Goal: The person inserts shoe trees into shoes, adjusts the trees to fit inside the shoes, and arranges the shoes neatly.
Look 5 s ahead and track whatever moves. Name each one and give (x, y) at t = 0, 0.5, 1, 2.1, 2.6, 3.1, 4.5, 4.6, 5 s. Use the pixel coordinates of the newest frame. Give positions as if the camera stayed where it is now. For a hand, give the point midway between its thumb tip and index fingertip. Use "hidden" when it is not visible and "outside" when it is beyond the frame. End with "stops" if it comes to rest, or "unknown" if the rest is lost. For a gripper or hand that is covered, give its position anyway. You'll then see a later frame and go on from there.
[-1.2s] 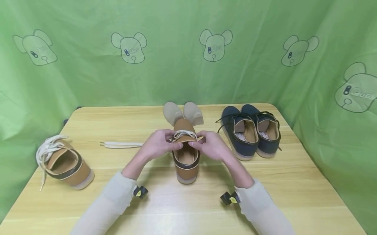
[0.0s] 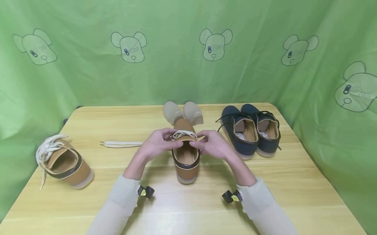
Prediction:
right hand: (201, 140) (201, 139) (201, 140) (204, 128) (211, 108) (212, 103) (206, 111) stops

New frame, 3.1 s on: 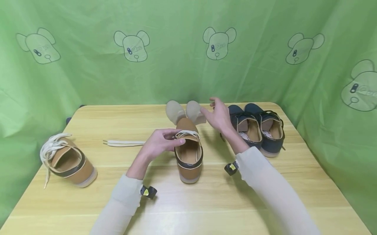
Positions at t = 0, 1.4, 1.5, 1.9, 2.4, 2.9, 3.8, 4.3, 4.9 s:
right hand: (215, 103) (209, 111) (209, 111) (209, 113) (209, 115) (211, 114) (213, 111) (213, 110) (215, 109)

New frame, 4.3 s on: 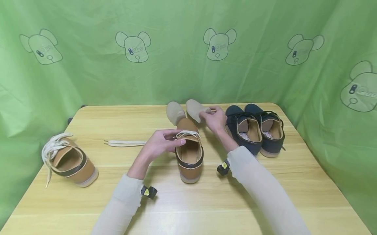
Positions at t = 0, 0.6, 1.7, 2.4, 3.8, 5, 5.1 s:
beige shoe tree: (196, 109) (199, 109) (200, 112) (205, 117) (207, 119) (204, 129) (205, 130)
right hand: (213, 110) (215, 109) (218, 112) (224, 116) (228, 117) (226, 121) (227, 121)

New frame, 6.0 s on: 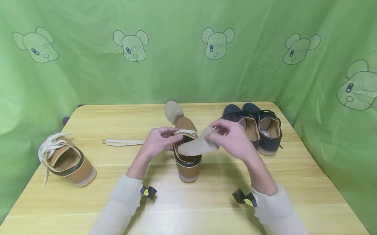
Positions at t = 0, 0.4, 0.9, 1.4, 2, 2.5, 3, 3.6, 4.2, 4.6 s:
beige shoe tree: (198, 144) (194, 145) (191, 145) (189, 148) (189, 149) (187, 149) (186, 146) stops
right hand: (216, 132) (210, 135) (203, 137) (204, 141) (202, 143) (201, 144) (200, 141) stops

